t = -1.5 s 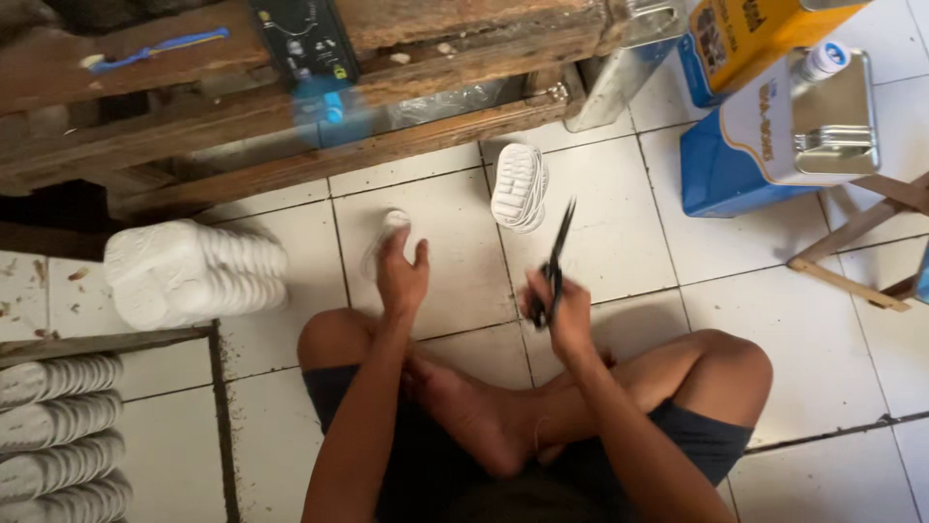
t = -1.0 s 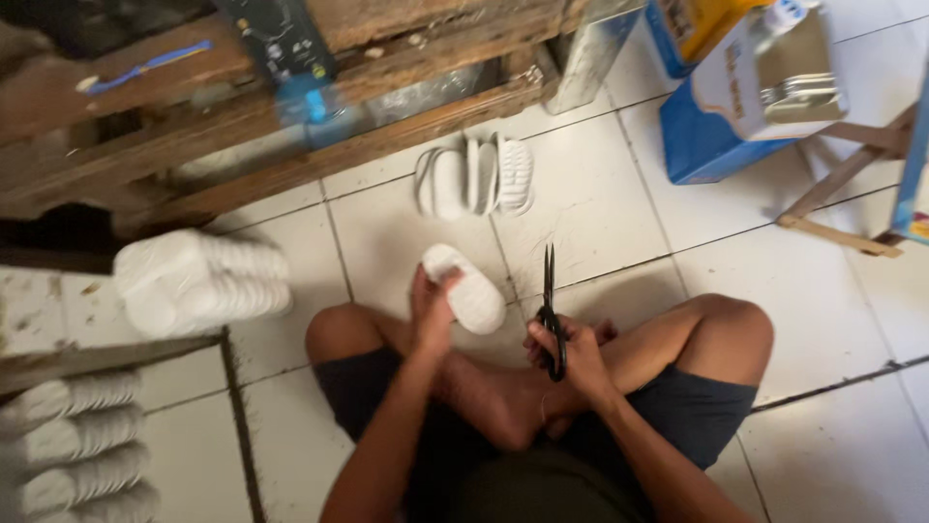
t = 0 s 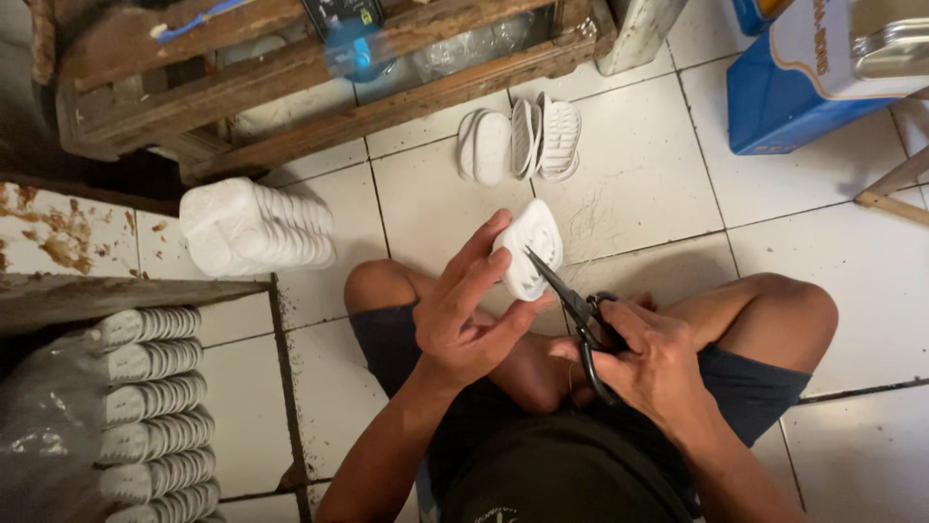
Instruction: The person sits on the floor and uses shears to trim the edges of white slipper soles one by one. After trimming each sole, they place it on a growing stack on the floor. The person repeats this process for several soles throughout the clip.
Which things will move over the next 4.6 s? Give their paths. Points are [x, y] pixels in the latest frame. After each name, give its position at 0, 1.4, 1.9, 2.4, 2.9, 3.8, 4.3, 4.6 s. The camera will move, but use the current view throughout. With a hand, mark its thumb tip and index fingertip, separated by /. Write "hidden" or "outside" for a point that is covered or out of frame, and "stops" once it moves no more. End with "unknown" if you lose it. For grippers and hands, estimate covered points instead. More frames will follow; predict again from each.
black-handled shears: [578, 309] [628, 308] [627, 296] [629, 330] [626, 328] [607, 325] [632, 290] [639, 325]
single white slipper sole: [528, 251] [539, 376] [497, 360] [442, 293] [463, 287] [536, 323] [565, 309] [531, 284]
left hand: [538, 298]/[501, 252] [497, 285]/[545, 288] [573, 292]/[609, 346] [524, 325]/[478, 238] [528, 351]/[482, 239] [545, 410]/[567, 321] [519, 313]/[529, 221] [484, 273]/[484, 201]
right hand: [564, 351]/[600, 320] [633, 331]/[662, 288] [593, 334]/[587, 325] [614, 375]/[636, 314] [617, 375]/[657, 337] [631, 359]/[644, 322] [627, 342]/[609, 336] [624, 367]/[638, 315]

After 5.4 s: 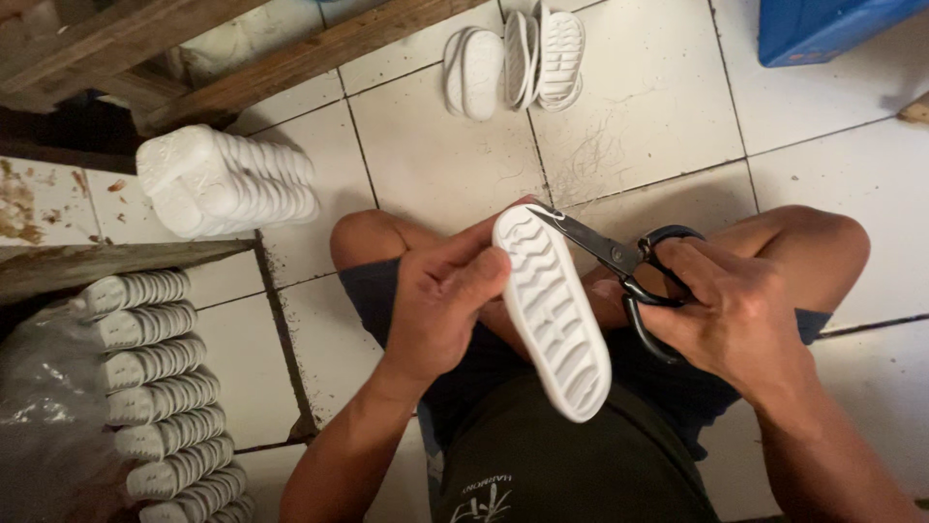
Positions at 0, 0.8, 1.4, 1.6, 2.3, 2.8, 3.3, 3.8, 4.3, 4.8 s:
black-handled shears: [624, 261] [630, 272] [626, 210] [626, 271] [631, 269] [633, 276] [667, 219] [619, 251] [608, 250] [602, 270]
single white slipper sole: [552, 309] [486, 330] [530, 285] [457, 242] [460, 259] [492, 259] [505, 246] [525, 277] [509, 270] [519, 279]
left hand: [497, 256]/[524, 210] [496, 230]/[554, 275] [567, 315]/[541, 208] [517, 278]/[476, 195] [522, 312]/[487, 213] [532, 324]/[528, 238] [528, 307]/[537, 230] [485, 245]/[543, 224] [455, 245]/[543, 235] [467, 253]/[557, 262]
right hand: [644, 289]/[657, 249] [625, 312]/[656, 292] [602, 256]/[589, 272] [612, 304]/[614, 289] [619, 315]/[657, 288] [636, 306]/[670, 284] [616, 261]/[618, 232] [593, 297]/[599, 265] [601, 277]/[638, 240] [612, 292]/[634, 263]

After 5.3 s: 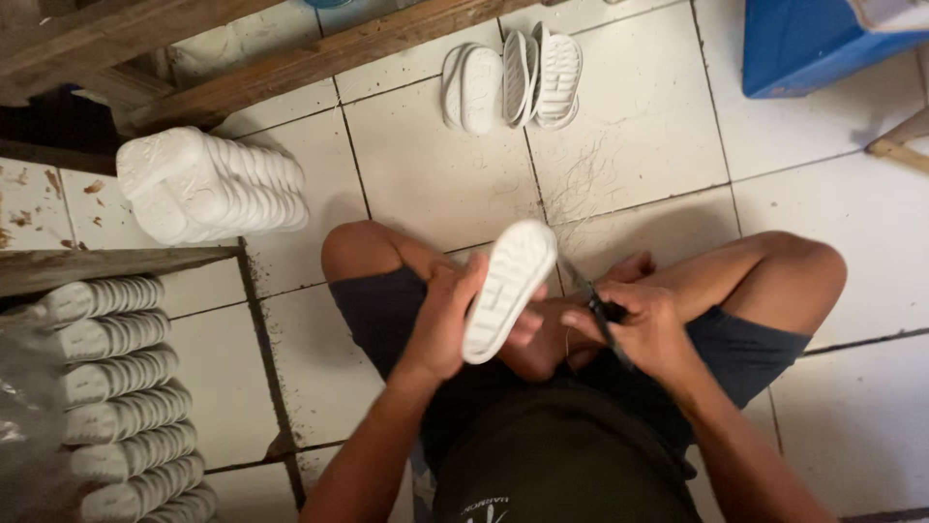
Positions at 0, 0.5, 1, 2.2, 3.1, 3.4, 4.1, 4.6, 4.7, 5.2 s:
black-handled shears: [597, 308] [641, 241] [627, 151] [567, 218] stops
single white slipper sole: [508, 289] [564, 254] [557, 141] hidden hidden hidden hidden hidden hidden hidden
small stack of white slipper soles: [512, 80] [512, 80] [528, 69] [524, 89] [516, 86] [516, 89] [512, 97] [517, 92] [517, 103] [520, 68]
left hand: [475, 259]/[532, 268] [458, 124]/[459, 130] [490, 80]/[510, 81] [519, 106]/[524, 77] [483, 110]/[459, 74] [547, 154]/[508, 67] [544, 158]/[498, 73] [527, 164]/[483, 107] [527, 174]/[476, 118] [521, 177]/[462, 119]
right hand: [573, 318]/[596, 315] [607, 266]/[607, 270] [589, 160]/[604, 170] [553, 84]/[570, 75] [506, 146]/[523, 56] [502, 168]/[532, 72] [504, 169]/[520, 71] [526, 152]/[517, 57] [526, 158]/[514, 65] [529, 126]/[533, 36]

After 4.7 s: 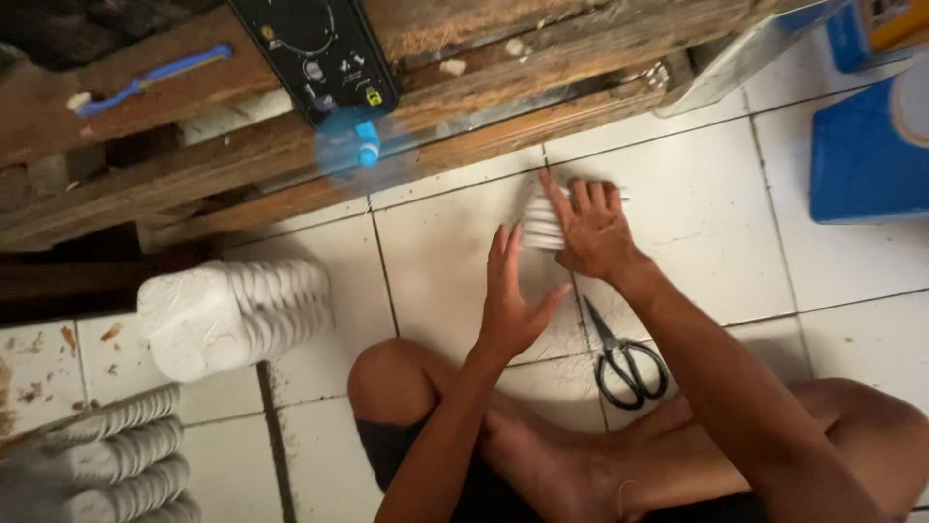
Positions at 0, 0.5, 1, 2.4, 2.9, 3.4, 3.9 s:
black-handled shears: [614, 350] [614, 350] [614, 350] [614, 350] [614, 350] [614, 350] [645, 353]
small stack of white slipper soles: [559, 216] [569, 190] [530, 285] outside outside hidden hidden
left hand: [567, 288]/[514, 226] [561, 294]/[499, 232] [557, 315]/[478, 269] outside outside outside [580, 399]/[598, 370]
right hand: [563, 258]/[553, 168] [569, 234]/[577, 150] [530, 299]/[507, 220] [481, 293]/[475, 285] [485, 324]/[479, 324] [630, 320]/[648, 298] [622, 341]/[632, 321]

